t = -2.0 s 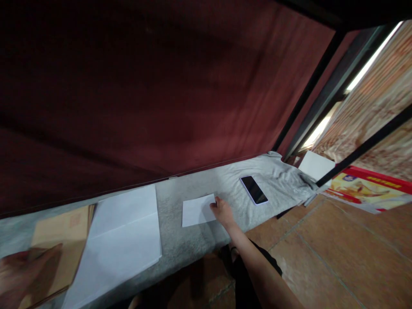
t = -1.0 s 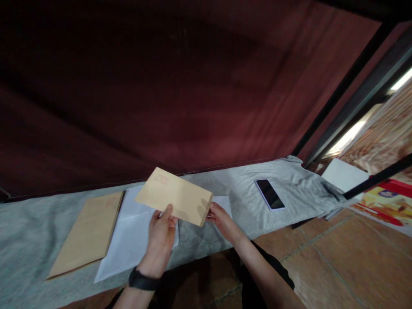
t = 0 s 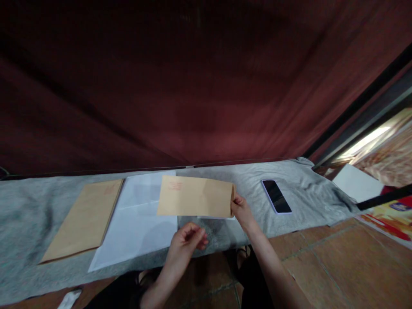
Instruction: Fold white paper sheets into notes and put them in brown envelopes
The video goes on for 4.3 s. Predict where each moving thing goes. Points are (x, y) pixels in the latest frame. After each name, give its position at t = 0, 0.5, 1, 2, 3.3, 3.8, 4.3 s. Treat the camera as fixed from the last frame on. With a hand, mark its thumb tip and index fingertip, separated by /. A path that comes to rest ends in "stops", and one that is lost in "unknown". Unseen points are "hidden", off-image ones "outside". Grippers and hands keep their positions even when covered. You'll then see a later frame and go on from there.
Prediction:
brown envelope: (196, 197) (195, 227) (199, 228) (206, 222) (205, 232) (207, 228) (197, 218)
left hand: (205, 228)/(203, 232) (205, 249)/(209, 212) (208, 251)/(207, 209) (211, 239)/(217, 207) (210, 248)/(225, 217) (201, 241)/(217, 214) (196, 230)/(208, 206)
right hand: (223, 200)/(222, 202) (217, 221)/(216, 225) (220, 220)/(217, 220) (229, 220)/(224, 217) unknown

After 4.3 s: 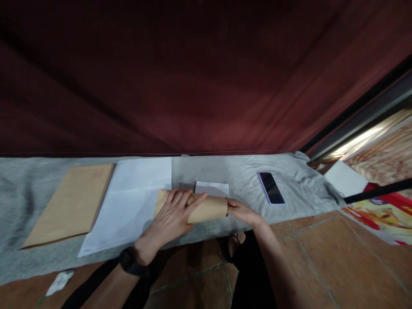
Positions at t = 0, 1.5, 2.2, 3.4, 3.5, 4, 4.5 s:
folded white paper note: (212, 190) (231, 179) (224, 192) (222, 189) stops
brown envelope: (192, 207) (173, 199) (172, 197) (181, 200) (181, 199) (187, 199) (187, 199)
left hand: (191, 219)/(205, 195) (175, 212)/(176, 181) (177, 211)/(175, 179) (185, 216)/(187, 182) (186, 214)/(187, 181) (190, 213)/(193, 183) (190, 211)/(195, 183)
right hand: (220, 206)/(218, 207) (246, 183)/(245, 182) (238, 188)/(235, 187) (234, 185)/(230, 186) (231, 187)/(227, 191) (217, 193)/(215, 202) (217, 196)/(216, 196)

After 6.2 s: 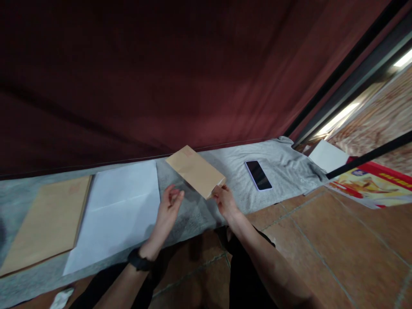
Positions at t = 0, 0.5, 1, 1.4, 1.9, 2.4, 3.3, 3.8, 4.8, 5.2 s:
brown envelope: (196, 171) (189, 179) (189, 185) stops
left hand: (184, 192)/(178, 185) (191, 194)/(189, 192) (182, 198)/(178, 192) (202, 184)/(201, 173) (198, 183)/(198, 171) (198, 223)/(199, 206) (192, 216)/(197, 208) (188, 210)/(193, 209) (190, 228)/(185, 213) (181, 214)/(182, 207)
right hand: (213, 188)/(213, 186) (207, 194)/(207, 192) (207, 198)/(205, 193) (206, 200)/(203, 195) (206, 200)/(204, 195) (208, 199)/(204, 196) (193, 181)/(189, 171) (206, 206)/(203, 206) (206, 224)/(202, 207) (197, 217)/(194, 205)

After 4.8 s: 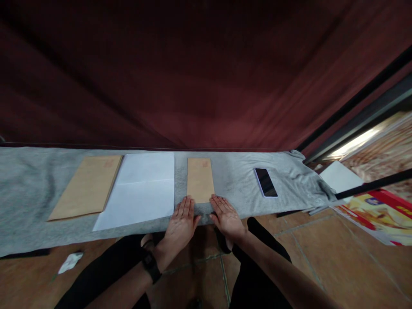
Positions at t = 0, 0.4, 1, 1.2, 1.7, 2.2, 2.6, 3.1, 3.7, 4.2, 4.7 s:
brown envelope: (200, 179) (201, 178) (210, 170) (207, 179) (202, 182) stops
left hand: (197, 216)/(194, 202) (190, 202)/(192, 196) (201, 188)/(199, 180) (203, 193)/(196, 184) (195, 200)/(195, 187) (207, 192)/(208, 181) (210, 171)/(210, 162) (207, 205)/(208, 190) (201, 222)/(203, 206) (200, 212)/(200, 202) (202, 213)/(202, 201)
right hand: (212, 216)/(210, 200) (204, 208)/(203, 197) (213, 192)/(209, 192) (212, 195)/(212, 199) (208, 206)/(204, 196) (199, 217)/(202, 201) (198, 218)/(202, 197) (205, 213)/(209, 198) (206, 220)/(203, 206) (218, 198)/(215, 192) (216, 199)/(212, 195)

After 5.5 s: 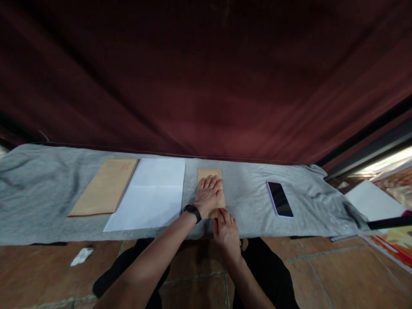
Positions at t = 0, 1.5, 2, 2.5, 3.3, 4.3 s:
brown envelope: (211, 192) (248, 182) (252, 187) stops
left hand: (220, 191)/(221, 181) (216, 213)/(217, 198) (214, 214)/(217, 202) (209, 213)/(213, 203) (179, 219)/(171, 195) (176, 229)/(173, 198)
right hand: (218, 221)/(216, 210) (261, 202)/(265, 202) (267, 205)/(268, 204) (262, 204)/(262, 200) (198, 195)/(195, 193) (181, 190)/(178, 185)

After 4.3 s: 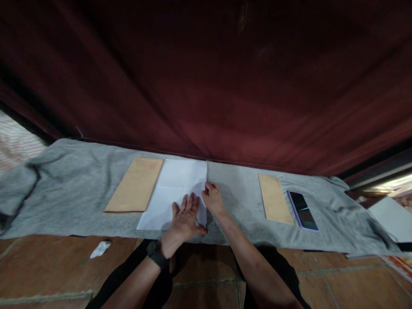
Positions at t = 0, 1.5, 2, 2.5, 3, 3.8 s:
white paper sheet: (179, 192) (237, 202) (235, 199) (233, 199) (236, 198) (236, 198)
left hand: (203, 232)/(198, 200) (237, 210)/(233, 196) (231, 195)/(230, 184) (237, 180)/(234, 171) (242, 219)/(241, 205) (238, 232)/(231, 212)
right hand: (206, 192)/(202, 187) (255, 197)/(254, 190) (239, 199)/(240, 189) (243, 200)/(247, 189) (245, 200)/(247, 189) (247, 209)/(252, 197)

